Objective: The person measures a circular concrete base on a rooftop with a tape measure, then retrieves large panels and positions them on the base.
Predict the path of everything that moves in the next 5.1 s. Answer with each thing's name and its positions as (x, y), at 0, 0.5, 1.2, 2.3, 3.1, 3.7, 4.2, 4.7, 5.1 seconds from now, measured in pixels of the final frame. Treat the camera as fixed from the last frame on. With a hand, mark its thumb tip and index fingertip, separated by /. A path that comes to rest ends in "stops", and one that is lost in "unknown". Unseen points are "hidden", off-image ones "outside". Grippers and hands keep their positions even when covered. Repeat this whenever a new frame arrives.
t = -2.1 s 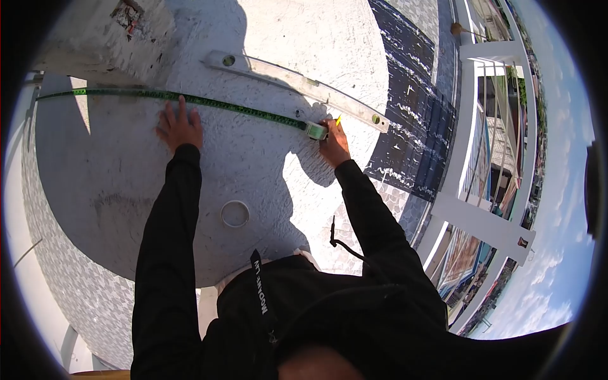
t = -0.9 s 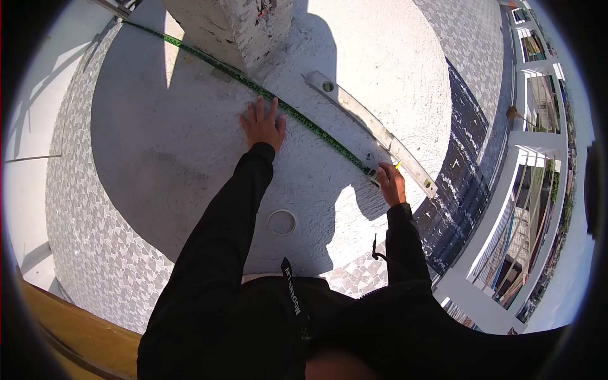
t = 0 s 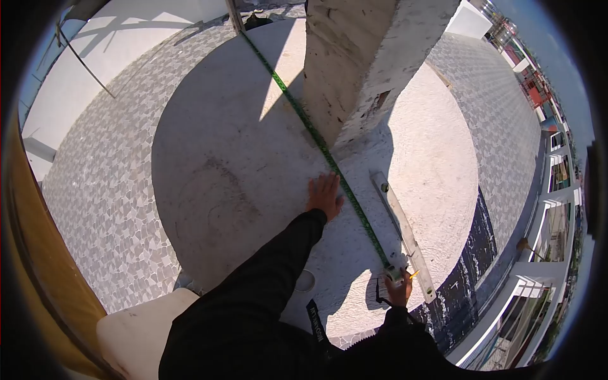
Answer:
green tape measure: (393, 275) (395, 272) (395, 272) (395, 272) (388, 268) (391, 264) (390, 268) (390, 264) (389, 262)
yellow pencil: (413, 275) (394, 314) (295, 304) (413, 347) (406, 265) hidden hidden hidden hidden
left hand: (341, 197)/(337, 177) (339, 198)/(331, 176) (203, 320)/(202, 314) (307, 334)/(304, 332) (371, 230)/(358, 209) stops
right hand: (387, 279)/(402, 269) (379, 314)/(377, 308) (286, 320)/(283, 312) (406, 357)/(405, 351) (387, 280)/(397, 265) (389, 273)/(396, 265) (393, 262)/(389, 265) stops

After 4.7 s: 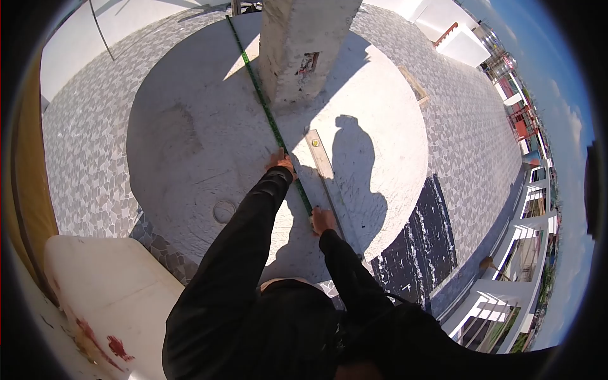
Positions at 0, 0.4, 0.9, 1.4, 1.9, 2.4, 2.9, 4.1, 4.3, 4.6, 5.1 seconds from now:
green tape measure: (314, 218) (314, 216) (314, 215) (315, 214) (351, 292) (347, 296) (340, 287) (339, 292) (341, 292) (340, 290) (337, 289)
right hand: (314, 209)/(312, 216) (314, 209)/(314, 217) (312, 211)/(311, 219) (315, 210)/(317, 219) (343, 291)/(348, 288) (348, 298)/(350, 293) (348, 290)/(347, 288) (344, 290)/(343, 290) stops

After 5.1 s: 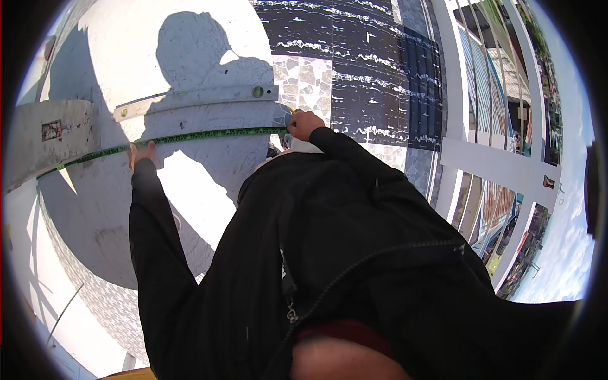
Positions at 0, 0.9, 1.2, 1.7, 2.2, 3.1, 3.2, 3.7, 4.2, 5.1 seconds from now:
green tape measure: (293, 127) (288, 128) (288, 128) (286, 129) (286, 127) (275, 141) (272, 141) (269, 141) (280, 139) (203, 137)
yellow pencil: (292, 112) (291, 110) (291, 111) (289, 110) (287, 111) hidden hidden hidden hidden (196, 122)
right hand: (291, 128)/(291, 127) (286, 129)/(291, 127) (286, 129)/(291, 128) (284, 130)/(290, 128) (283, 129)/(290, 128) (280, 132)/(290, 128) (279, 131)/(290, 128) (282, 130)/(290, 128) (285, 127)/(291, 123) (200, 143)/(200, 134)

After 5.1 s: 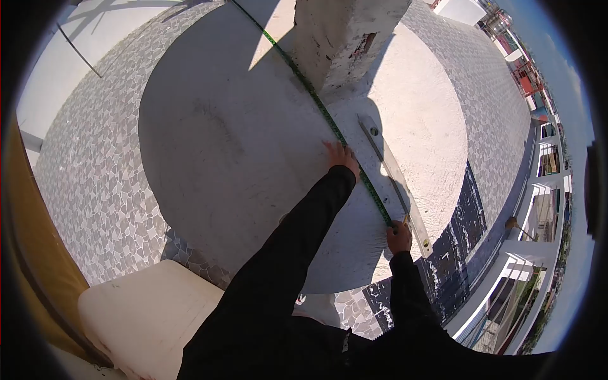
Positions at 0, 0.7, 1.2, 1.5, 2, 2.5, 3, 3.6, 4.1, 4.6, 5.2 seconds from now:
green tape measure: (395, 229) (382, 207) (362, 160) (358, 155) (356, 156) (355, 154) (335, 141) (324, 133) (343, 150) stops
yellow pencil: (406, 218) (394, 198) (394, 196) (394, 198) (395, 201) (395, 199) hidden hidden hidden hidden hidden
left hand: (356, 168)/(350, 149) (333, 151)/(341, 139) (276, 45)/(270, 35) (276, 45)/(268, 35) stops
right hand: (390, 229)/(394, 223) (379, 202)/(383, 204) (378, 201)/(382, 202) (379, 202)/(383, 204) (379, 206)/(383, 207) (379, 205)/(383, 206) (380, 207)/(383, 208) (378, 204)/(382, 206) (384, 211)/(387, 212) (381, 206)/(384, 207) (381, 206)/(384, 208)

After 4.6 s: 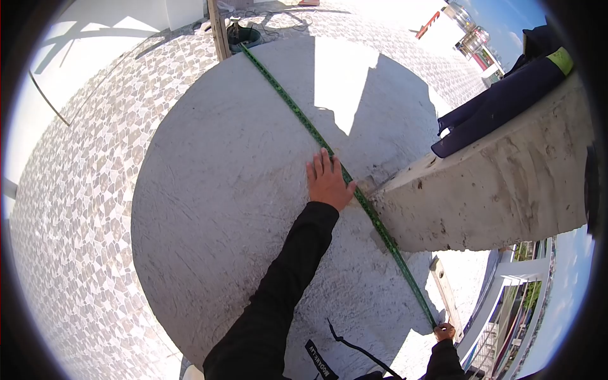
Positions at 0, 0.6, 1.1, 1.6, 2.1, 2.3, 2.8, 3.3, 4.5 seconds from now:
green tape measure: (439, 329) (439, 329) (441, 327) (448, 324) (454, 331) (440, 329) (440, 330) (432, 368) outside
yellow pencil: hidden hidden hidden hidden hidden (449, 321) hidden hidden outside
left hand: (352, 181)/(334, 156) (352, 181)/(331, 155) (352, 181)/(332, 155) (357, 183)/(340, 160) (357, 182)/(345, 159) (381, 240)/(384, 221) outside (414, 379)/(403, 371) outside
right hand: (437, 329)/(439, 328) (437, 329)/(439, 328) (437, 328)/(439, 327) (436, 329)/(438, 328) (437, 328)/(440, 327) (438, 329)/(440, 329) (442, 331)/(443, 327) (433, 370)/(431, 366) outside

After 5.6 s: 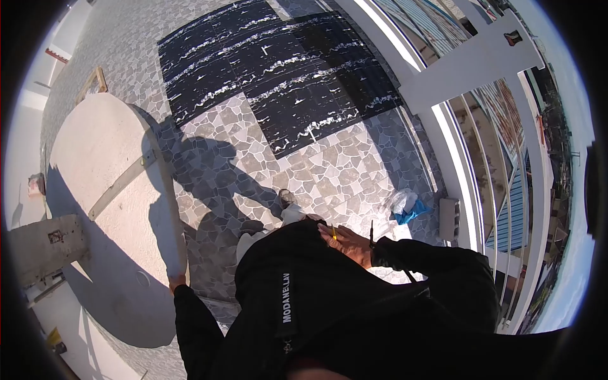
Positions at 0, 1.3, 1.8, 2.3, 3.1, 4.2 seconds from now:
yellow pencil: (334, 234) (340, 225) (339, 220) (343, 215) (313, 206) (120, 173)
silver spirit level: (122, 182) (122, 182) (122, 182) (122, 182) (122, 182) (111, 196)
white plastic ring: (143, 279) (143, 279) (143, 279) (143, 279) (143, 279) (165, 316)
left hand: (180, 274)/(167, 274) (181, 272)/(173, 278) (181, 272)/(172, 279) (179, 273)/(166, 271) (174, 279)/(170, 283) (171, 316)/(170, 318)
right hand: (333, 252)/(321, 228) (336, 242)/(325, 227) (334, 232)/(326, 224) (331, 226)/(320, 214) (321, 214)/(305, 201) (135, 193)/(127, 181)

